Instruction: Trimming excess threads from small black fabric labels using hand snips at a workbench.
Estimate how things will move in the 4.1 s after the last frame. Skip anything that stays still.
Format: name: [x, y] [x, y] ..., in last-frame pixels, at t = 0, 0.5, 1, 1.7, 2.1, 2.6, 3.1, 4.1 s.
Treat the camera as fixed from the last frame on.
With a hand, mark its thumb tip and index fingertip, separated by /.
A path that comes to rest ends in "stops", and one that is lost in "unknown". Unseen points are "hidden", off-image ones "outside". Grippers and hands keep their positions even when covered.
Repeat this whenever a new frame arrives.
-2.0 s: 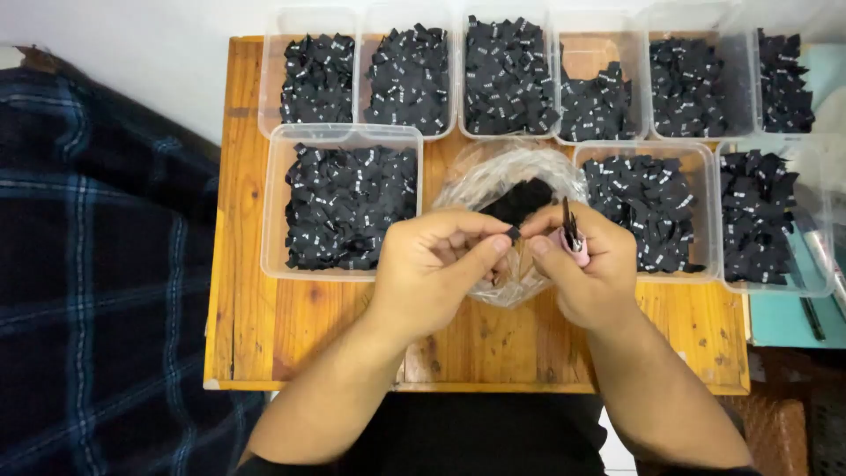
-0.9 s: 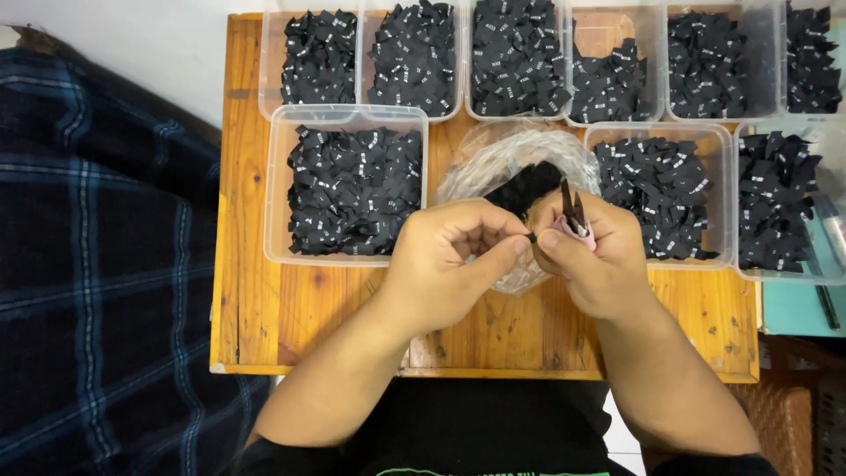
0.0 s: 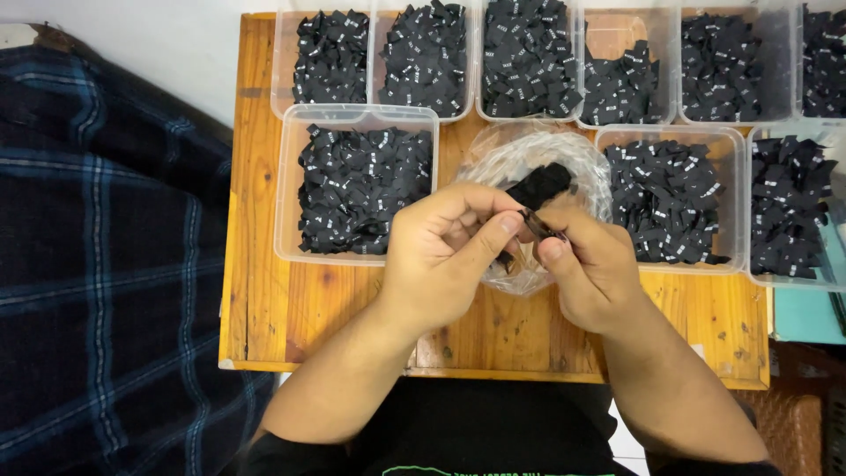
left hand: [510, 216]/[518, 205] [519, 221]/[522, 218] [519, 218]/[522, 218] [522, 225]/[525, 222] [521, 222]/[524, 219] [519, 225]/[522, 221] [517, 226]/[522, 226] [499, 218]/[508, 199]

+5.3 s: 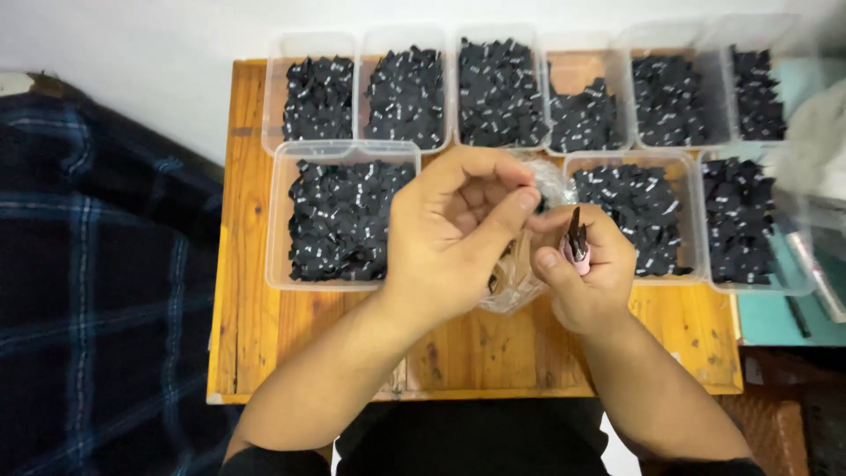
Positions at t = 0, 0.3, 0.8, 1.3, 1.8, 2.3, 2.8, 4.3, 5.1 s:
pink-handled thread snips: [576, 247] [577, 222] [575, 227] [533, 237] [536, 244] [538, 245] [541, 248] [551, 242] [539, 243]
small black fabric label: [538, 201] [528, 198] [529, 226] [499, 238] [506, 238] [506, 240] [506, 242] [507, 246] [493, 234]
left hand: [531, 196]/[526, 179] [516, 198]/[518, 178] [519, 218]/[532, 214] [495, 234]/[505, 234] [502, 234]/[514, 230] [503, 235]/[512, 236] [504, 236]/[510, 235] [502, 246]/[504, 237] [485, 229]/[488, 225]
right hand: [541, 251]/[541, 228] [543, 225]/[546, 203] [536, 223]/[539, 226] [500, 241]/[503, 238] [502, 239]/[506, 237] [508, 239]/[513, 239] [508, 241]/[509, 239] [507, 248]/[509, 239] [554, 236]/[510, 235]

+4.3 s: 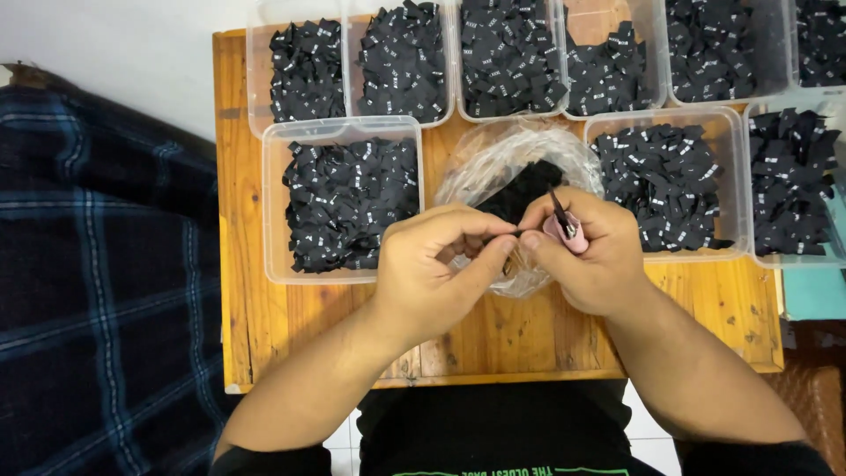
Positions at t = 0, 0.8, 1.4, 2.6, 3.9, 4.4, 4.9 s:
pink-handled thread snips: [567, 226] [554, 230] [522, 234] [521, 243] [523, 284] [560, 258] [574, 241]
small black fabric label: [517, 234] [500, 224] [494, 221] [498, 233] [510, 246] [514, 239] [525, 251]
left hand: [511, 236]/[512, 227] [490, 219]/[494, 215] [483, 218]/[486, 212] [494, 231]/[496, 237] [504, 246]/[511, 251] [499, 241]/[512, 230] [513, 257]/[508, 216]
right hand: [518, 233]/[520, 224] [571, 225]/[521, 221] [526, 237]/[510, 250] [523, 242]/[507, 252] [529, 264]/[506, 300] [552, 258]/[528, 258] [536, 250]/[536, 252]

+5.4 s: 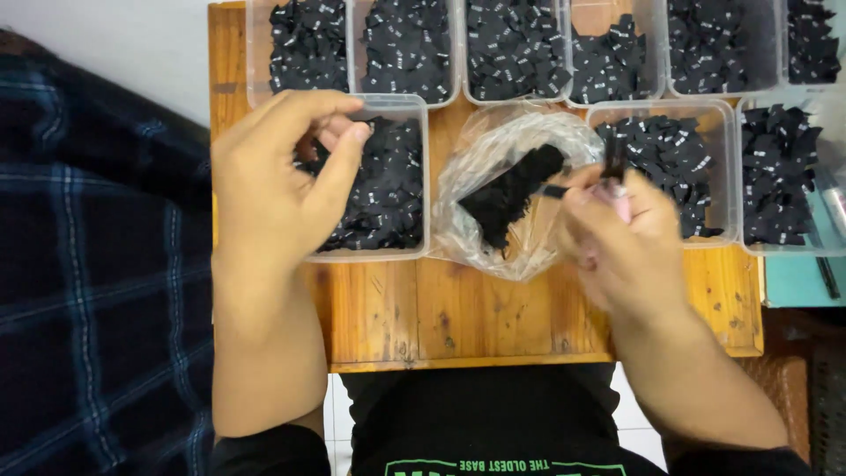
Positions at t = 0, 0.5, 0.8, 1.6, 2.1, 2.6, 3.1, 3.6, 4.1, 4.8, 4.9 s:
pink-handled thread snips: [613, 185] [594, 58] [638, 56] [573, 213] [542, 235] [550, 222] [559, 221] [581, 216] [575, 219] stops
small black fabric label: hidden hidden hidden hidden hidden [435, 175] [498, 223] [523, 212] stops
left hand: [355, 125]/[362, 110] [348, 169]/[366, 168] [357, 176]/[381, 146] [356, 173]/[381, 157] [368, 165]/[379, 139] [441, 188]/[447, 124] [493, 240]/[524, 174] [513, 224]/[516, 205] [507, 218]/[509, 204] stops
right hand: [573, 196]/[577, 199] [568, 75]/[563, 69] [599, 63]/[601, 20] [536, 182]/[533, 161] [511, 210]/[508, 187] [515, 208]/[511, 183] [513, 224]/[513, 222] [533, 215]/[534, 208] [527, 211]/[529, 209] [529, 208]/[529, 216] [529, 208]/[526, 218]

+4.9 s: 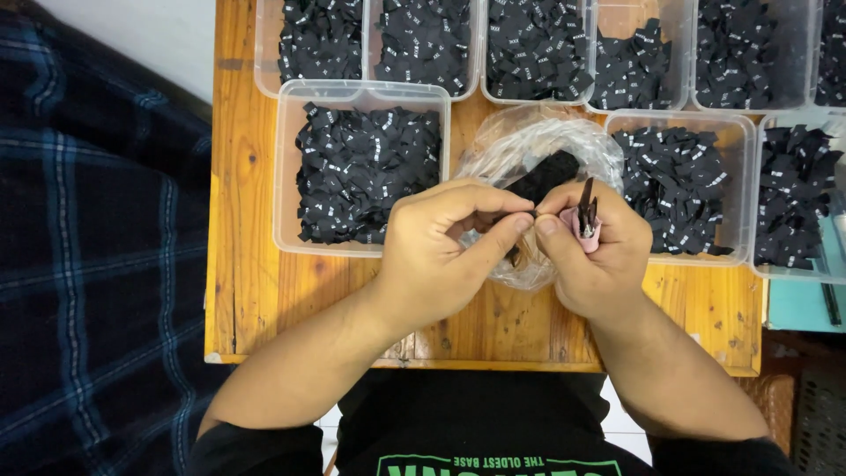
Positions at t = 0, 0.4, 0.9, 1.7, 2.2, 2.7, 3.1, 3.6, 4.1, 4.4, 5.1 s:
pink-handled thread snips: [587, 223] [545, 225] [543, 234] [546, 234] [548, 236] [546, 234] [548, 235] [549, 234] [550, 230] stops
small black fabric label: [534, 213] [504, 199] [511, 205] [509, 206] [509, 207] [509, 208] [512, 210] [512, 211] [512, 212] [502, 206] [508, 208]
left hand: [527, 219]/[528, 207] [491, 204]/[498, 205] [498, 208]/[505, 209] [499, 210]/[503, 208] [500, 211]/[505, 208] [498, 212]/[503, 210] [503, 214]/[508, 212] [504, 216]/[509, 213] [503, 216]/[508, 210] [493, 209]/[496, 206] [500, 214]/[500, 205]
right hand: [545, 212]/[540, 222] [532, 238]/[517, 207] [530, 247]/[514, 220] [529, 242]/[516, 220] [528, 243]/[517, 219] [527, 239]/[518, 220] [529, 243]/[517, 223] [532, 240]/[518, 223] stops

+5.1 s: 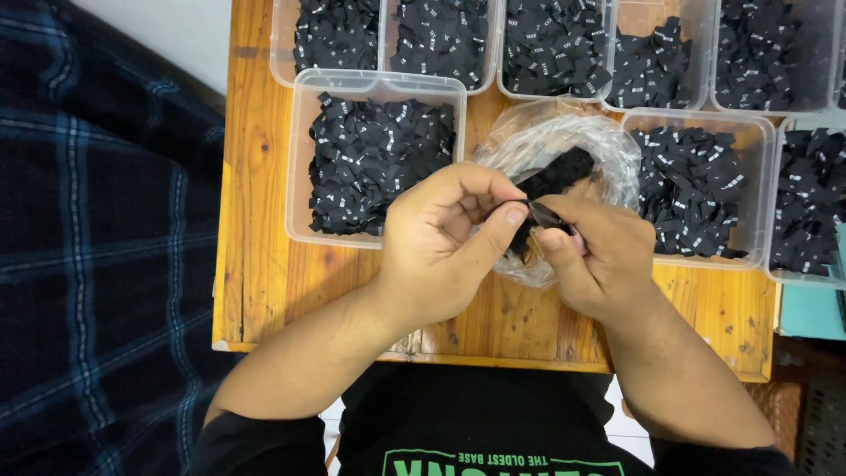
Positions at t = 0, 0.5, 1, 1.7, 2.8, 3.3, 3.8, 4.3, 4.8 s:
pink-handled thread snips: [560, 226] [559, 225] [561, 226] [558, 223] [557, 221] [573, 206] [575, 203] [564, 210] [551, 218]
small black fabric label: [526, 204] [525, 204] [527, 208] [512, 192] [510, 193] [507, 190] [509, 193] stops
left hand: [518, 209]/[518, 200] [515, 207]/[518, 201] [518, 212]/[521, 206] [503, 196]/[506, 193] [501, 194]/[504, 191] [500, 194]/[500, 193] [500, 197]/[503, 194] [500, 194]/[504, 191] [500, 196]/[510, 184]
right hand: [549, 232]/[531, 220] [547, 233]/[531, 217] [551, 233]/[533, 222] [548, 233]/[554, 202] [546, 233]/[542, 200] [547, 225]/[549, 216] [545, 219]/[543, 155] [592, 216]/[522, 206] [561, 232]/[519, 201]

